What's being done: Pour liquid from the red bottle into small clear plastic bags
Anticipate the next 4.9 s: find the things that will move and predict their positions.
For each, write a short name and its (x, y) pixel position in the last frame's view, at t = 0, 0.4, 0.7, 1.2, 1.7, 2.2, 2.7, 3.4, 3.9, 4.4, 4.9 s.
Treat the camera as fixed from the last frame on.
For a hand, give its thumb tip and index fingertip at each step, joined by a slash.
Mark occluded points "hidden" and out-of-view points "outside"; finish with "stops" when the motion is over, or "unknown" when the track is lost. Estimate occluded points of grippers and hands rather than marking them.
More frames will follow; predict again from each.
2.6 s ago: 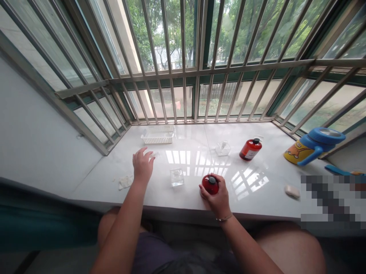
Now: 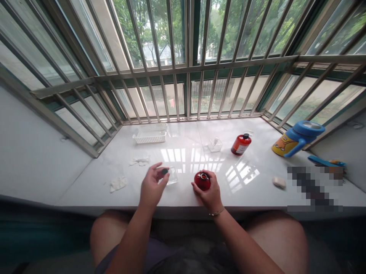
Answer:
red bottle: (202, 181) (203, 182) (202, 181) (202, 181) (202, 183) (202, 183) (201, 180) (190, 191) stops
clear square bottle: (172, 177) (172, 177) (172, 177) (170, 177) (171, 183) (205, 204) (226, 198) (215, 194) (214, 193) (212, 189) (210, 187)
small black bottle cap: (165, 172) (141, 180) stops
left hand: (167, 173)/(162, 166) (146, 177)/(144, 181) (147, 177)/(145, 175) (171, 183)/(164, 167) (178, 192)/(170, 174) (205, 230)/(201, 182) (210, 192)/(201, 166) (198, 203)/(195, 179) (199, 204)/(197, 180) (199, 204)/(197, 180) (197, 202)/(194, 179)
right hand: (194, 182)/(203, 172) (194, 182)/(203, 172) (194, 182)/(203, 172) (193, 182)/(202, 171) (198, 197)/(209, 179) (202, 218)/(212, 187) (222, 208)/(232, 187) (211, 202)/(219, 184) (211, 198)/(216, 182) (215, 197)/(211, 181) (214, 194)/(207, 178)

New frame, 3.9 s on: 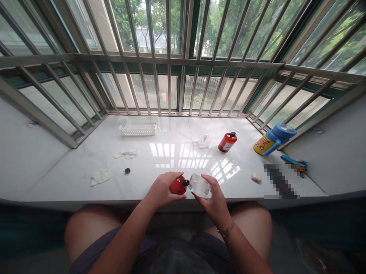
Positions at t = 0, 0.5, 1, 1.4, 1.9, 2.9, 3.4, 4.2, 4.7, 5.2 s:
clear square bottle: (200, 186) (198, 183) (196, 180) (195, 180) (195, 179) (193, 179) stops
right hand: (197, 192)/(203, 176) (201, 190)/(198, 175) (200, 187)/(195, 172) (200, 186)/(194, 171) (202, 187)/(193, 171) (202, 186)/(190, 170) stops

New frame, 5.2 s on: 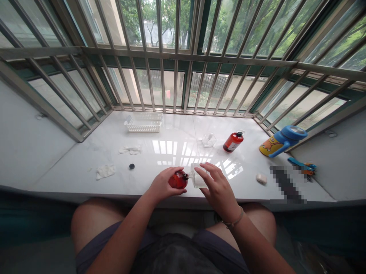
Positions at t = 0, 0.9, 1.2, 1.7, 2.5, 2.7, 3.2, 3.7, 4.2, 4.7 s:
clear square bottle: (199, 176) (199, 174) (198, 174) (199, 173) (197, 172) (197, 172) (197, 171) (196, 170) stops
right hand: (207, 183)/(195, 168) (207, 182)/(193, 168) (207, 181)/(193, 168) (206, 178)/(193, 167) (204, 177)/(190, 168) (203, 177)/(191, 169) (204, 176)/(190, 169) (204, 175)/(190, 169) (204, 173)/(190, 167) (204, 172)/(190, 167)

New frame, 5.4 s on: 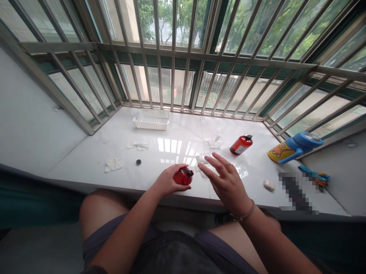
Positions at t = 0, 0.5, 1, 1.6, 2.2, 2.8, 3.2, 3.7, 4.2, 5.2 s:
red bottle: (183, 177) (183, 177) (182, 176) (182, 176) (182, 176) (182, 176) (182, 176) (182, 176) (182, 175) (173, 163)
clear square bottle: (205, 166) (204, 165) (203, 165) (201, 163) (201, 162) (199, 162) (198, 161) (197, 161) (197, 160) (202, 174)
left hand: (190, 189)/(188, 166) (190, 189)/(188, 166) (189, 189)/(187, 165) (189, 188)/(187, 165) (189, 188)/(187, 165) (189, 188)/(187, 165) (189, 188)/(187, 165) (189, 188)/(187, 165) (189, 188)/(187, 165) (182, 171)/(171, 153)
right hand: (213, 172)/(199, 166) (211, 171)/(198, 165) (211, 172)/(196, 165) (211, 172)/(195, 166) (208, 171)/(194, 166) (206, 170)/(192, 167) (205, 169)/(192, 167) (204, 169)/(191, 167) (204, 169)/(189, 168) (198, 178)/(207, 166)

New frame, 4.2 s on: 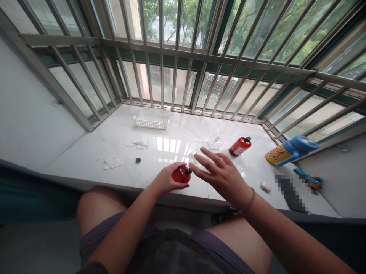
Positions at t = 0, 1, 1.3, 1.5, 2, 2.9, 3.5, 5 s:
red bottle: (181, 174) (173, 162) (173, 164) (173, 164) (173, 164) (170, 162) (175, 162) (184, 148)
clear square bottle: (197, 160) (201, 174) stops
small black bottle cap: (138, 161) (138, 161) (138, 160) (138, 160) (166, 168) (175, 156) (178, 156) (196, 144)
left hand: (188, 187)/(186, 164) (182, 170)/(171, 152) (152, 161)/(146, 152) (142, 162)/(140, 156) (165, 171)/(162, 165) (180, 164)/(176, 149) (183, 165)/(178, 150) (181, 166)/(169, 144)
right hand: (204, 169)/(190, 167) (197, 177)/(206, 166) (197, 179)/(208, 164) (199, 180)/(211, 165) (197, 192)/(198, 183) (175, 158)/(171, 152) (179, 164)/(182, 153) (195, 148)/(200, 145)

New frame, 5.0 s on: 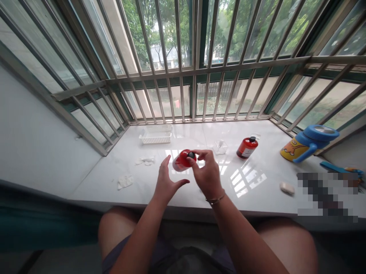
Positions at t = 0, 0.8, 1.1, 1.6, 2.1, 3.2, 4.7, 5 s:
red bottle: (183, 161) (244, 167) stops
clear square bottle: (209, 184) (209, 184) (209, 184) (207, 183) (203, 186) (196, 188) stops
small black bottle cap: (192, 156) (251, 159) stops
small translucent bottle cap: (148, 162) (146, 162) (150, 161) (163, 170) (163, 170) (196, 186) stops
left hand: (185, 178)/(170, 158) (147, 162)/(146, 161) (150, 158)/(150, 157) (162, 171)/(165, 167) (165, 172)/(166, 170) (202, 198)/(197, 176) stops
right hand: (192, 159)/(196, 156) (250, 160)/(257, 157) (214, 180)/(219, 167) (203, 186)/(205, 173) (197, 189)/(204, 176) (196, 199)/(201, 175) (204, 200)/(206, 183) (202, 198)/(205, 183)

